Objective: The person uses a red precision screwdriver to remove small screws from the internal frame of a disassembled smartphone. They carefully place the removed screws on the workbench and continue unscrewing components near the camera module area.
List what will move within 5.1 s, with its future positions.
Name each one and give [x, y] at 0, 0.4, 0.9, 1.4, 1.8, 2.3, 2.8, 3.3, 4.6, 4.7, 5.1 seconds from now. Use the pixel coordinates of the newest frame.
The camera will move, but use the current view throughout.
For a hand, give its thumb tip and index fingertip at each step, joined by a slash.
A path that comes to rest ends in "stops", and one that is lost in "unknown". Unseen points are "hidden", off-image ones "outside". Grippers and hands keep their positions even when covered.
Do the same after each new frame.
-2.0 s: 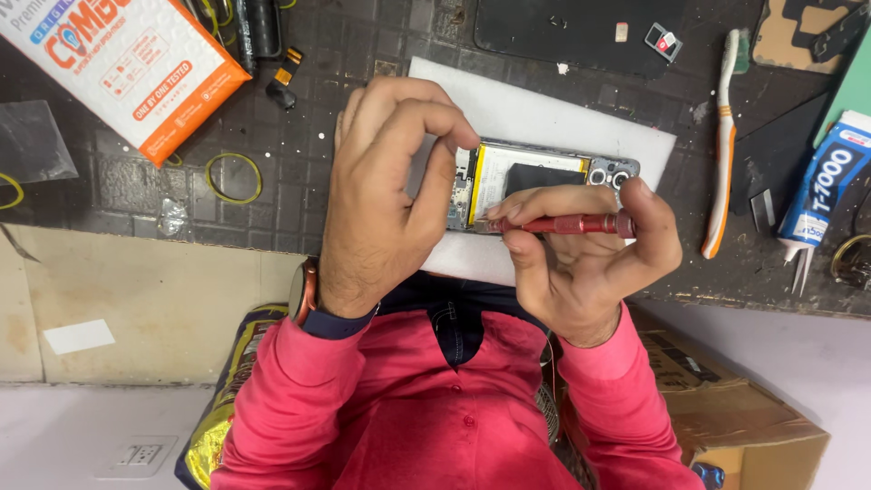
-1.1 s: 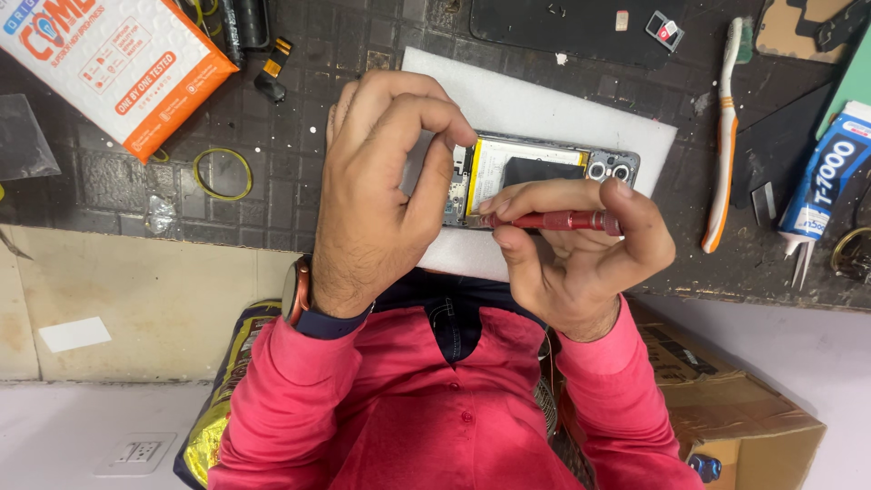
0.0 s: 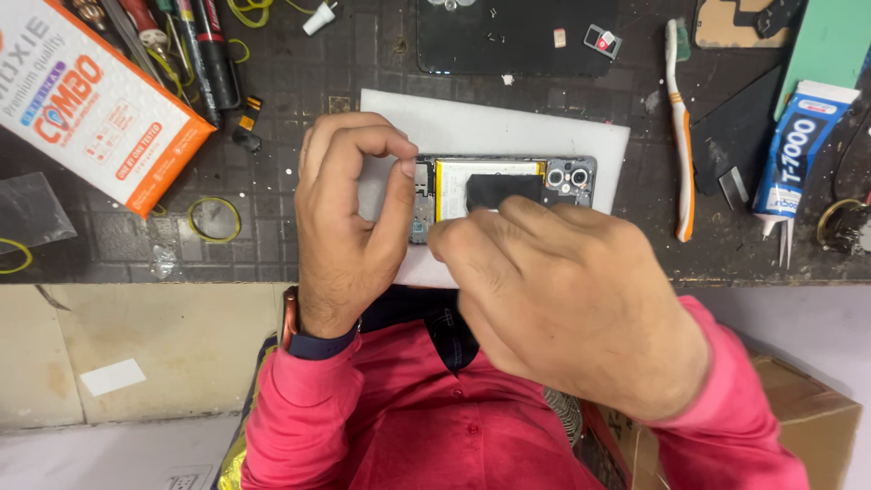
red precision screwdriver: hidden hidden hidden hidden hidden hidden hidden [616, 238] [668, 225] [662, 246] [649, 280]
tiny screw: hidden hidden hidden hidden hidden hidden hidden hidden [474, 192] [491, 222] [517, 255]
left hand: [404, 162]/[399, 158] [410, 162]/[399, 155] [411, 162]/[397, 151] [389, 154]/[396, 151] [387, 159]/[401, 153] [401, 157]/[408, 154] [423, 158]/[413, 137] [507, 14]/outside [469, 172]/[491, 210] [486, 200]/[498, 235] [505, 229]/[513, 256]
right hand: [467, 268]/[474, 258] [448, 277]/[461, 220] [437, 255]/[418, 245] [465, 266]/[506, 237] [469, 254]/[505, 234] [432, 260]/[489, 230] [466, 268]/[459, 240] [563, 221]/[664, 220] [627, 223]/[791, 182] [624, 241]/[799, 217] [591, 272]/[794, 286]

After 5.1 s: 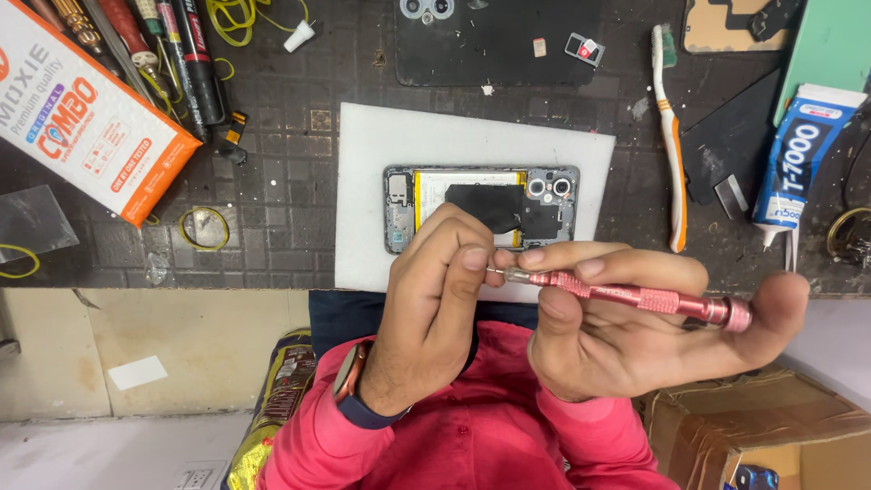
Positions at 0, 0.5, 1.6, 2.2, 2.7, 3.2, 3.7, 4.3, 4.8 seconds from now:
red precision screwdriver: [626, 295] [619, 317] [425, 205] [424, 202] [387, 211] [387, 207] [392, 211] hidden hidden
left hand: [475, 244]/[489, 269] [475, 243]/[487, 263] [347, 232]/[353, 172] [347, 232]/[359, 177] [349, 232]/[360, 174] [348, 232]/[359, 177] [347, 230]/[360, 176] [357, 227]/[365, 162] [357, 231]/[366, 177]
right hand: [565, 287]/[779, 303] [544, 281]/[780, 353] [410, 218]/[434, 170] [416, 214]/[430, 157] [389, 216]/[383, 184] [386, 223]/[382, 187] [406, 229]/[451, 202] [401, 217]/[466, 182] [414, 222]/[397, 174]

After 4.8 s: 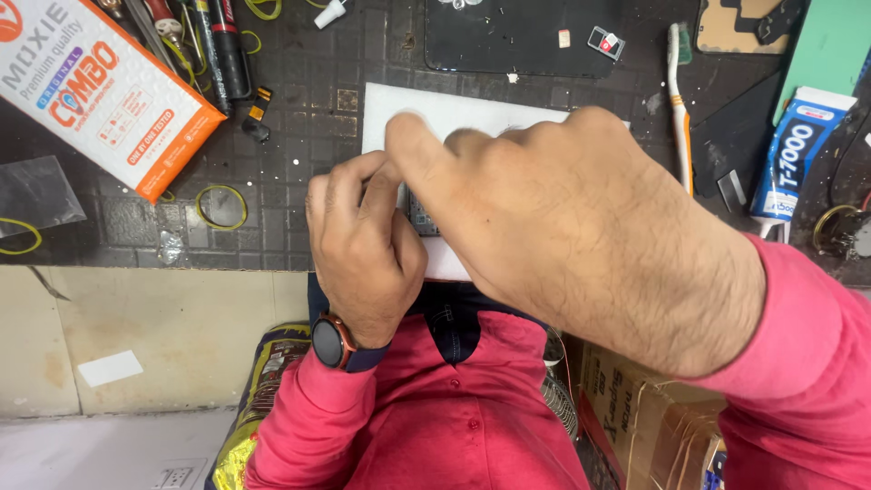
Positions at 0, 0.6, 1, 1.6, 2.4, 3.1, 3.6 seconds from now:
red precision screwdriver: hidden hidden hidden [597, 235] [615, 229] [645, 208] [666, 273]
left hand: [386, 210]/[402, 154] [383, 207]/[409, 146] [390, 209]/[413, 145] [408, 162]/[419, 123] [495, 29]/[488, 20] [497, 110]/[490, 136] [526, 235]/[520, 264]
right hand: [461, 194]/[451, 145] [430, 194]/[500, 166] [440, 196]/[483, 177] [543, 215]/[647, 220] [585, 212]/[666, 223] [619, 201]/[726, 182] [612, 270]/[796, 276]

